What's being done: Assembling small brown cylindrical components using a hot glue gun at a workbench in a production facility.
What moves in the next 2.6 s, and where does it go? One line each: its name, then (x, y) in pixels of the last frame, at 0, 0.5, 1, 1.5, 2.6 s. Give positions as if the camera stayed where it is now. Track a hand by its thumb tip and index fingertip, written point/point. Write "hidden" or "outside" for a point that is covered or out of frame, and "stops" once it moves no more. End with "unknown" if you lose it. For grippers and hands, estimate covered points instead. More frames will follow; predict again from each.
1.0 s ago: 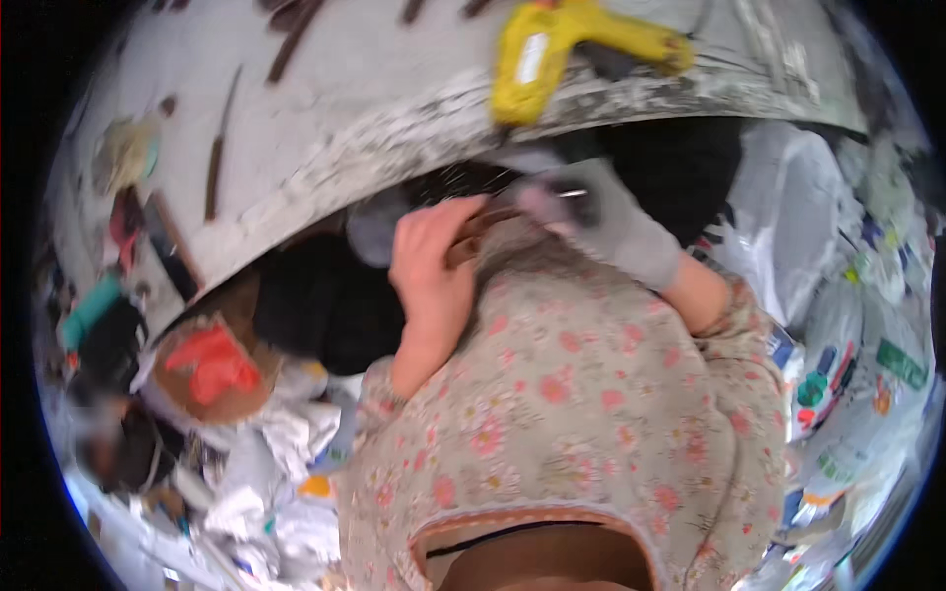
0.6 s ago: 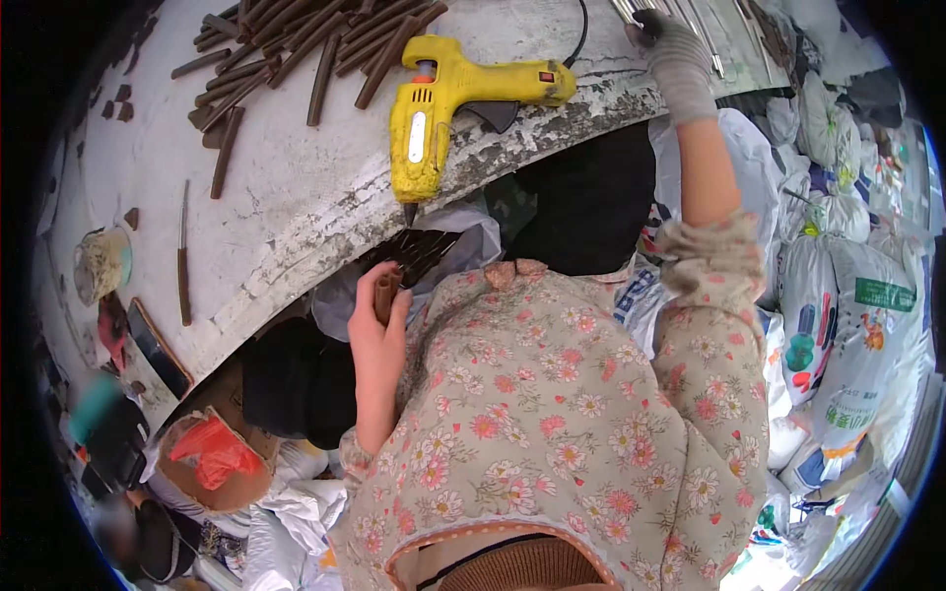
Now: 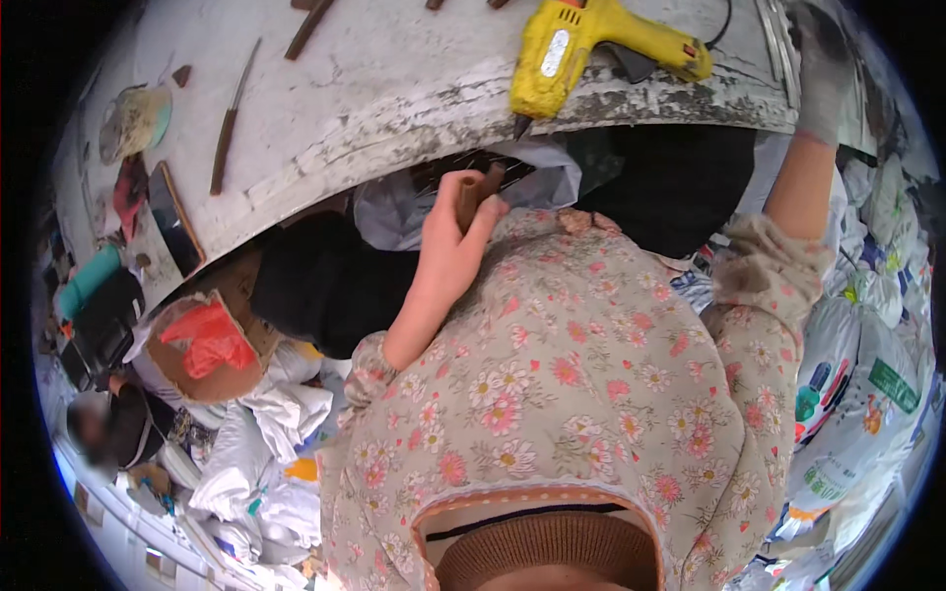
bunch of brown cylindrical handles: (476, 195) (482, 184) (490, 176) (468, 189) (490, 175)
thin metal blade: hidden (660, 84) (663, 81) (645, 157) (668, 76)
left hand: (487, 196)/(484, 180) (496, 186)/(496, 168) (508, 180)/(507, 169) (492, 195)/(491, 171) (504, 180)/(507, 170)
right hand: (788, 12)/(793, 7) (669, 36)/(661, 22) (644, 80)/(656, 21) (665, 131)/(596, 110) (633, 77)/(663, 17)

